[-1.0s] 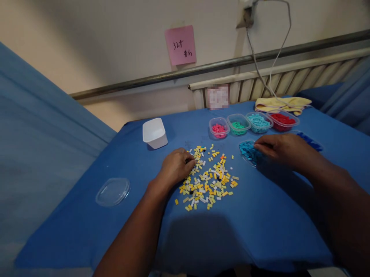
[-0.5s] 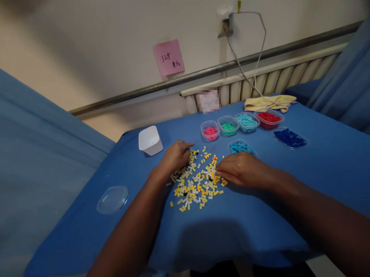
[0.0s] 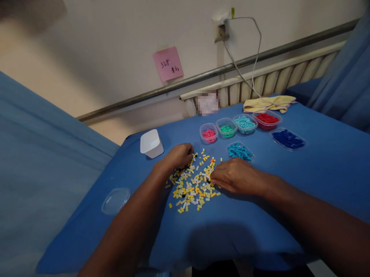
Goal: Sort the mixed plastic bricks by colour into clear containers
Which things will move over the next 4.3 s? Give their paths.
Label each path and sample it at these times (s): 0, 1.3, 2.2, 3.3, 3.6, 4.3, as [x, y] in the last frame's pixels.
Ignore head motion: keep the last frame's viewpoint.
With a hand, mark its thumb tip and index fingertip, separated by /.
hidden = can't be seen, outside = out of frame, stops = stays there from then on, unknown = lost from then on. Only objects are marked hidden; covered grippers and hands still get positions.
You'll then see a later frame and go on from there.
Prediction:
clear lid holding teal bricks: [240, 152] [240, 152] hidden [239, 154] [214, 152] [188, 142]
left hand: [190, 157]/[194, 155] [223, 156]/[226, 150] [222, 162]/[226, 162] [190, 158]/[194, 152] unknown
right hand: [214, 181]/[219, 184] [205, 201]/[211, 202] [223, 153]/[222, 154] [235, 163]/[248, 153] [211, 163]/[222, 150] [182, 149]/[195, 139]

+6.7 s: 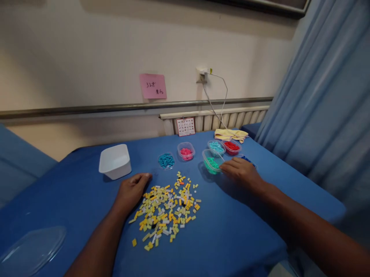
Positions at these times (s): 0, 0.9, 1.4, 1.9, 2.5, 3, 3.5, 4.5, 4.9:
clear lid holding teal bricks: [166, 161] [166, 161] [169, 160] [178, 159] [174, 165] stops
clear container of green bricks: [213, 162] [205, 148] [206, 157] stops
empty clear plastic lid: [32, 252] [32, 252] [32, 252] [32, 252] [32, 252] [32, 252] [32, 252] [17, 274] outside
pile of yellow and white bricks: [166, 209] [166, 209] [166, 209] [166, 209] [179, 208] [175, 217] [164, 226] [175, 232] [175, 232]
left hand: [151, 174]/[152, 178] [160, 173]/[152, 164] [170, 167]/[164, 158] [183, 161]/[181, 152] [179, 206]/[176, 188] [163, 200]/[156, 187] [173, 240]/[168, 207] [81, 245]/[61, 238] [4, 261]/[22, 245]
right hand: [223, 170]/[219, 171] [189, 154]/[184, 152] [218, 154]/[217, 146] [238, 164]/[246, 160] [213, 184]/[210, 169] [166, 196]/[170, 182] [169, 259]/[161, 215] [189, 193]/[182, 190] [188, 192]/[184, 196]

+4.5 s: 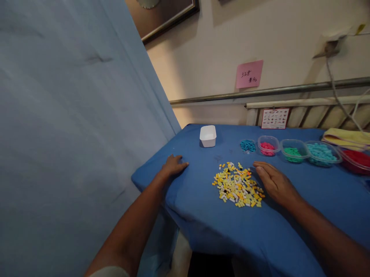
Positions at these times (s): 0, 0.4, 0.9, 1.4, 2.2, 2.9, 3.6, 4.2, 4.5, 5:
empty clear plastic lid: [173, 160] [172, 162] [168, 158] [172, 165] [246, 167] [284, 176] [288, 169] stops
empty clear plastic lid: hidden hidden hidden hidden [173, 167] [173, 167] [174, 161] [183, 156] stops
pile of yellow and white bricks: [238, 185] [238, 185] [238, 185] [238, 185] [238, 185] [238, 185] [238, 185] [238, 185] [229, 174] [229, 175]
left hand: [189, 164]/[182, 157] [171, 153]/[174, 151] [165, 162]/[166, 149] [173, 167]/[172, 163] [239, 178]/[245, 171] [242, 193]/[235, 171] [182, 163]/[176, 159] [218, 144]/[217, 150] [221, 143]/[221, 149] [226, 144]/[226, 151]
right hand: [258, 169]/[252, 165] [257, 169]/[251, 171] [255, 174]/[251, 176] [255, 178]/[251, 178] [255, 175]/[246, 174] [289, 172]/[289, 163] [276, 188]/[269, 178] [249, 192]/[246, 191] [231, 192]/[224, 179] [240, 196]/[232, 185]

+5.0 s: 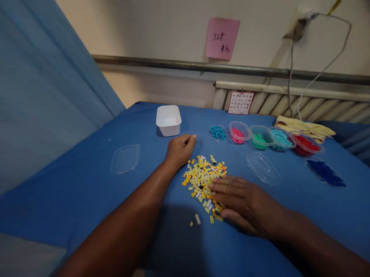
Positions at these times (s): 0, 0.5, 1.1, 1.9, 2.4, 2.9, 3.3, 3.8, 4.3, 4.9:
pile of yellow and white bricks: [205, 185] [210, 187] [210, 187] [208, 183] [204, 186] [216, 188] stops
left hand: [196, 137]/[195, 146] [197, 137]/[195, 147] [197, 138]/[196, 148] [199, 139]/[198, 149] [198, 139]/[197, 148] [199, 138]/[197, 149] [199, 139]/[197, 148] [208, 150]/[209, 152] [209, 163]/[213, 166] [205, 168]/[213, 167]
right hand: [221, 214]/[209, 199] [234, 190]/[226, 186] [232, 195]/[222, 184] [217, 246]/[200, 204] [193, 214]/[188, 179] [233, 163]/[227, 163] [228, 168]/[222, 164] [232, 173]/[222, 174] [237, 169]/[227, 169] [232, 164]/[227, 161]

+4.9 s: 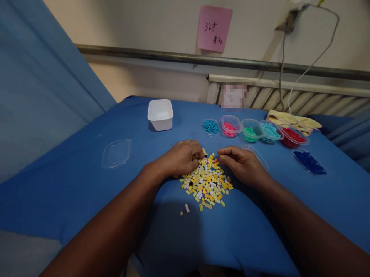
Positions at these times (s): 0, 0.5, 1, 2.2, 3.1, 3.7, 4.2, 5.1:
left hand: [195, 161]/[203, 160] [200, 162]/[204, 162] [193, 151]/[199, 152] [209, 173]/[207, 147] [200, 201]/[206, 207] [203, 197]/[202, 203] [205, 192]/[206, 194] [214, 161]/[211, 160]
right hand: [221, 157]/[217, 154] [219, 157]/[215, 158] [220, 157]/[218, 155] [221, 158]/[217, 157] [219, 161]/[216, 159] [219, 161]/[214, 158] [217, 161]/[217, 159] [213, 163]/[213, 160]

